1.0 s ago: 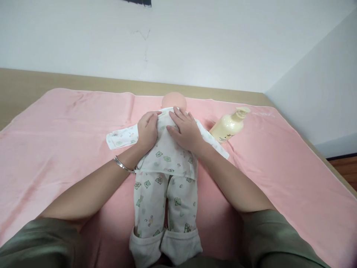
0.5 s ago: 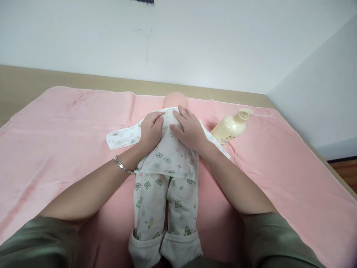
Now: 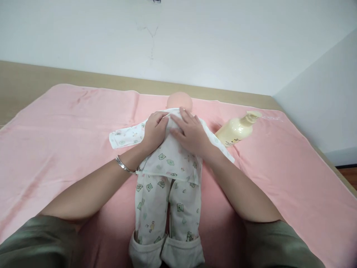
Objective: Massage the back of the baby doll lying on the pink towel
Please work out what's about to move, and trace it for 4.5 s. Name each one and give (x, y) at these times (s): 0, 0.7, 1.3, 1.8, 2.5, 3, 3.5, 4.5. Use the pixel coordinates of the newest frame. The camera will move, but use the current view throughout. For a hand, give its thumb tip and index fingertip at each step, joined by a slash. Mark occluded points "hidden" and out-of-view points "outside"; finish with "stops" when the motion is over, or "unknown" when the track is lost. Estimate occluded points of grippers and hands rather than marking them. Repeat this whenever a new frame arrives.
left hand: (166, 117)/(171, 116) (172, 123)/(173, 114) (173, 126)/(172, 121) (173, 124)/(171, 122) (171, 122)/(174, 121) (173, 124)/(173, 117) (174, 124)/(174, 124) (172, 122)/(173, 116)
right hand: (172, 129)/(170, 116) (182, 119)/(184, 106) (179, 123)/(190, 114) (179, 124)/(186, 115) (176, 127)/(186, 112) (176, 126)/(185, 114) (182, 124)/(184, 119) (179, 126)/(185, 116)

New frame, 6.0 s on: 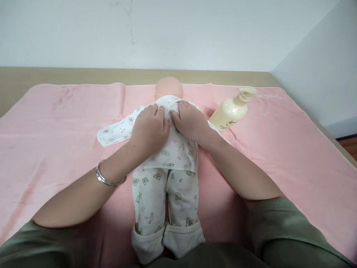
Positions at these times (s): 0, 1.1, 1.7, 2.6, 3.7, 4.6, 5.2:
left hand: (166, 117)/(166, 114) (160, 108)/(158, 116) (161, 109)/(160, 115) (162, 114)/(164, 105) (161, 113)/(162, 113) (161, 110)/(163, 112) (161, 110)/(161, 107)
right hand: (173, 108)/(177, 104) (172, 121)/(170, 120) (170, 113)/(175, 100) (168, 114)/(174, 99) (170, 113)/(175, 114) (168, 114)/(174, 100) (167, 115)/(173, 100)

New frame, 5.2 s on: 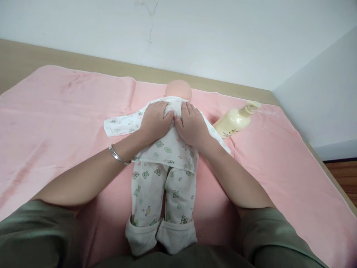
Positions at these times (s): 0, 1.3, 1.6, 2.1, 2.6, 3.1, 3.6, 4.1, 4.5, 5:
left hand: (170, 109)/(170, 107) (169, 109)/(170, 112) (173, 116)/(174, 112) (169, 112)/(169, 119) (168, 111)/(164, 114) (170, 113)/(169, 118) stops
right hand: (176, 115)/(182, 102) (178, 116)/(178, 113) (180, 111)/(181, 110) (178, 116)/(180, 122) (177, 119)/(179, 123) (179, 113)/(179, 115) (179, 112)/(178, 108) (178, 112)/(182, 103) (178, 113)/(181, 102) (177, 117)/(179, 113)

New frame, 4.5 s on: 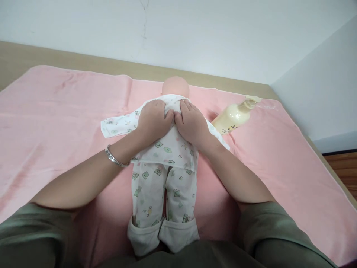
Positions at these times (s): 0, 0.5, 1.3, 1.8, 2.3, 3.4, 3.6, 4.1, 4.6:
right hand: (176, 110)/(180, 100) (175, 115)/(177, 111) (175, 115)/(176, 118) (175, 115)/(177, 110) (177, 109)/(179, 108) (177, 106)/(180, 114) (178, 108)/(178, 108) (180, 108)/(181, 102) (175, 111)/(172, 98)

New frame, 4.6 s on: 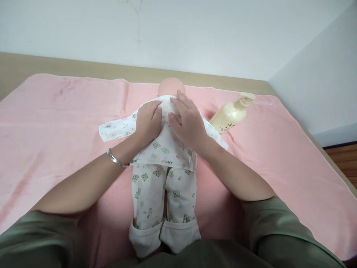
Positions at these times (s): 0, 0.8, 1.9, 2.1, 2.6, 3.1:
left hand: (159, 107)/(165, 106) (161, 107)/(166, 109) (192, 103)/(194, 98) (224, 87)/(236, 96) (216, 79)/(235, 83) (172, 93)/(184, 94)
right hand: (172, 112)/(168, 99) (171, 115)/(169, 98) (229, 105)/(223, 67) (248, 64)/(260, 39) (219, 81)/(218, 94) (218, 92)/(221, 97)

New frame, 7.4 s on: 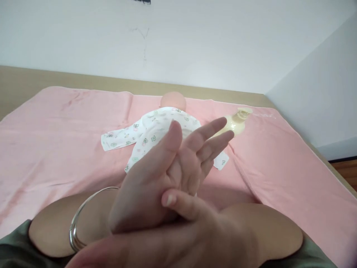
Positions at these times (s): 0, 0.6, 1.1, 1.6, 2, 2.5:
left hand: (183, 123)/(220, 127) (195, 138)/(239, 120) (101, 65)/(136, 68) (114, 68)/(135, 68) (136, 87)/(149, 84) (144, 88)/(159, 90)

